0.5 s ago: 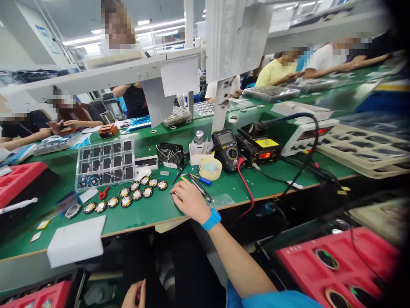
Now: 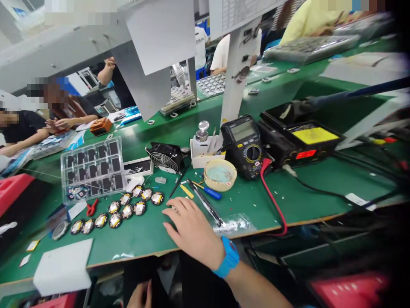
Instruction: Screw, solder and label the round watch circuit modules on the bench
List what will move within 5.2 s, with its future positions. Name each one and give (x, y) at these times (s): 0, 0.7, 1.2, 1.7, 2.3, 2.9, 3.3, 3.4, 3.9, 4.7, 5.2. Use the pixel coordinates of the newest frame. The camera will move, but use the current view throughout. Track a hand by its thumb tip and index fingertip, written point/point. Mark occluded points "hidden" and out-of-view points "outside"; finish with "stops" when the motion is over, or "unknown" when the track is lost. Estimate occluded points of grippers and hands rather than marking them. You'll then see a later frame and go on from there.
black tweezers: (204, 203) (204, 203) (202, 198) (207, 200) (201, 194) (179, 225) (188, 230) (181, 235) (171, 233) (168, 255) (155, 261)
round watch circuit module: (140, 208) (140, 208) (140, 208) (138, 208) (139, 217) (146, 223) (144, 224) stops
small silver battery with yellow tape: (140, 208) (140, 208) (140, 208) (138, 207) (142, 214) (146, 222) stops
right hand: (166, 223)/(164, 215) (184, 213)/(179, 205) (203, 206)/(209, 204) (199, 205)/(203, 200) (184, 204)/(190, 196) (160, 234)/(159, 230) (162, 234)/(161, 231) (156, 238)/(154, 234) (147, 238)/(145, 235) (152, 243)/(139, 242) (140, 247)/(126, 246)

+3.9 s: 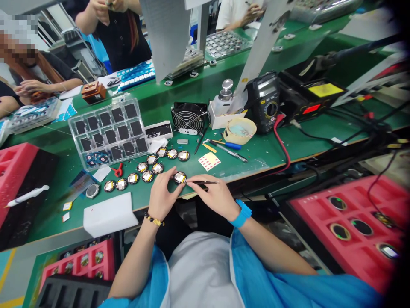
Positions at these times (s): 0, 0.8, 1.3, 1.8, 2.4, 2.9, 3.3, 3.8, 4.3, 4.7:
black tweezers: (202, 182) (201, 197) (193, 202) (193, 179) (191, 173) (190, 170) (187, 173) (189, 170) (195, 156) (193, 157)
small silver battery with yellow tape: (180, 177) (180, 177) (180, 177) (179, 178) (178, 175) (178, 174) (179, 173) (179, 171) (183, 162) (180, 166)
left hand: (183, 183)/(177, 167) (182, 183)/(173, 166) (178, 184)/(173, 164) (182, 183)/(174, 163) (182, 184)/(173, 164) (182, 184)/(173, 163) (182, 183)/(173, 163) (183, 183)/(174, 163) (184, 184)/(176, 165) (171, 172)/(170, 165)
right hand: (190, 183)/(186, 183) (192, 188)/(183, 188) (184, 191)/(175, 190) (187, 180)/(186, 180) (179, 171)/(181, 170) (179, 170)/(181, 169) (175, 172)/(177, 171) (178, 165)/(181, 165) (181, 157)/(186, 154) (179, 161)/(184, 158)

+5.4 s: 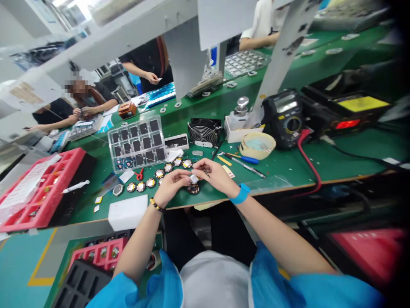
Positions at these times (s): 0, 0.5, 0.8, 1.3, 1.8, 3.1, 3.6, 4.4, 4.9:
black tweezers: (205, 169) (205, 172) (207, 174) (209, 172) (207, 172) (222, 169) (205, 199) (216, 202) (213, 189)
round watch circuit module: (194, 188) (194, 188) (194, 188) (194, 188) (194, 188) (194, 188) (192, 189) (199, 179) (199, 179)
round watch circuit module: (172, 175) (172, 175) (172, 175) (172, 175) (172, 175) (172, 175) (174, 178) (187, 193) (186, 193)
small silver battery with yellow tape: (194, 179) (195, 180) (194, 180) (184, 182) hidden hidden hidden hidden hidden
small silver battery with yellow tape: (172, 175) (172, 175) (172, 175) (172, 175) (172, 175) (172, 175) (174, 177) (187, 192) (186, 192)
left hand: (192, 180)/(191, 174) (195, 182)/(192, 180) (196, 182)/(193, 180) (185, 186)/(182, 182) (113, 145)/(114, 147) (155, 183)/(156, 177) (178, 182)/(174, 172) (190, 199)/(187, 179) (189, 199)/(188, 180)
right hand: (191, 172)/(195, 170) (190, 174)/(194, 170) (190, 173)/(195, 171) (194, 170)/(195, 171) (194, 171)/(194, 172) (210, 160)/(208, 161) (196, 196)/(195, 188) (202, 199)/(194, 190) (198, 191)/(198, 191)

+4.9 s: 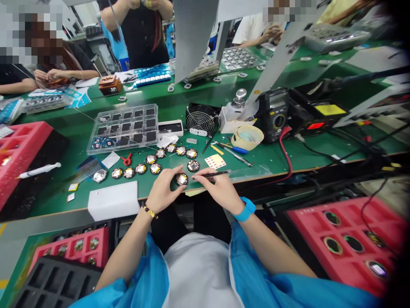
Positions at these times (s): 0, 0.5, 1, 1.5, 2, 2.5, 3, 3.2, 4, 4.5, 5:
black tweezers: (210, 175) (202, 180) (202, 192) (205, 184) (202, 189) (204, 193) (199, 179) (188, 174) stops
small silver battery with yellow tape: (182, 178) (181, 179) (181, 180) (182, 179) (182, 180) (181, 180) (178, 181) (178, 181) (178, 181) (168, 183) (164, 182)
left hand: (184, 185)/(185, 166) (184, 185)/(186, 169) (184, 185)/(186, 169) (185, 185)/(187, 169) (187, 185)/(188, 173) (186, 185)/(184, 177) (186, 186)/(181, 178) (184, 188)/(179, 174) (175, 186)/(173, 182) (165, 189)/(163, 182) (164, 188)/(157, 180)
right hand: (195, 176)/(194, 177) (189, 180)/(187, 181) (189, 186)/(182, 185) (194, 182)/(189, 182) (192, 184)/(187, 184) (190, 186)/(186, 185) (193, 175)/(188, 177) (187, 176)/(184, 175) (182, 178)/(180, 172) stops

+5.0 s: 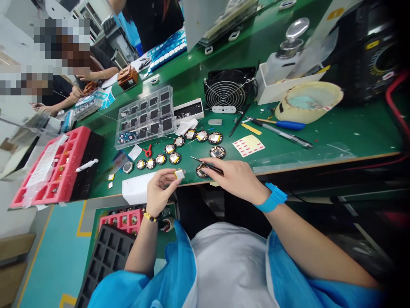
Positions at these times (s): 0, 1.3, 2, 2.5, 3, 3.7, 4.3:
black tweezers: (208, 166) (212, 168) (239, 162) (271, 140) (280, 134) (250, 162) (222, 175)
round watch circuit module: (202, 170) (203, 170) (204, 172) (205, 156) (211, 156) stops
round watch circuit module: (215, 138) (215, 138) (215, 138) (215, 138) (215, 137) (195, 171) (195, 171)
small silver battery with yellow tape: (215, 137) (215, 137) (215, 137) (215, 137) (215, 136) (195, 170) (195, 171)
left hand: (181, 180)/(175, 171) (118, 113)/(118, 112) (184, 175)/(179, 159) (207, 163)/(205, 146) (222, 141)/(216, 127) (199, 178)/(195, 159) (198, 177)/(196, 160)
right hand: (205, 168)/(201, 161) (209, 168)/(203, 165) (236, 142)/(222, 160) (263, 138)/(248, 139) (273, 133)/(255, 142) (237, 161)/(230, 158) (210, 174)/(204, 174)

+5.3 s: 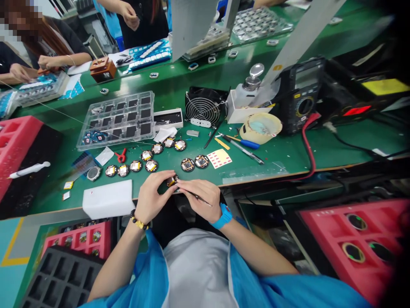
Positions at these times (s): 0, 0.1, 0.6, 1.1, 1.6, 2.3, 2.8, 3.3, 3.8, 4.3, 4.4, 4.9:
black tweezers: (194, 195) (195, 196) (194, 194) (182, 184) (184, 184) (185, 187) (185, 186) (183, 190) (202, 154) (210, 154) (212, 154) (223, 158)
round watch circuit module: (172, 181) (173, 181) (171, 180) (171, 180) (172, 182) (173, 181) (173, 180) (172, 181) (194, 154) (194, 149) stops
round watch circuit module: (180, 145) (180, 145) (180, 145) (180, 145) (180, 145) (180, 145) (180, 145) (180, 145) (180, 145) (175, 143) (173, 145) (168, 176)
small silver battery with yellow tape: (172, 181) (172, 181) (170, 179) (166, 180) (152, 174) (90, 135) hidden hidden hidden hidden hidden hidden
left hand: (176, 185)/(176, 175) (175, 185)/(175, 176) (171, 185)/(169, 178) (170, 185)/(166, 177) (154, 177)/(151, 168) (91, 132)/(89, 129) (90, 95)/(88, 98) (73, 134)/(66, 124) (160, 163)/(165, 152) (181, 147)/(184, 139) (179, 149)/(182, 143) (171, 181)/(171, 169)
right hand: (182, 189)/(177, 188) (181, 190)/(176, 187) (182, 191)/(177, 187) (175, 188)/(171, 181) (174, 188)/(172, 181) (177, 187)/(173, 182) (179, 185)/(173, 182) (174, 187)/(172, 184) (196, 155)/(198, 151) (202, 153)/(200, 149) (203, 152)/(201, 148) (214, 157)/(209, 148)

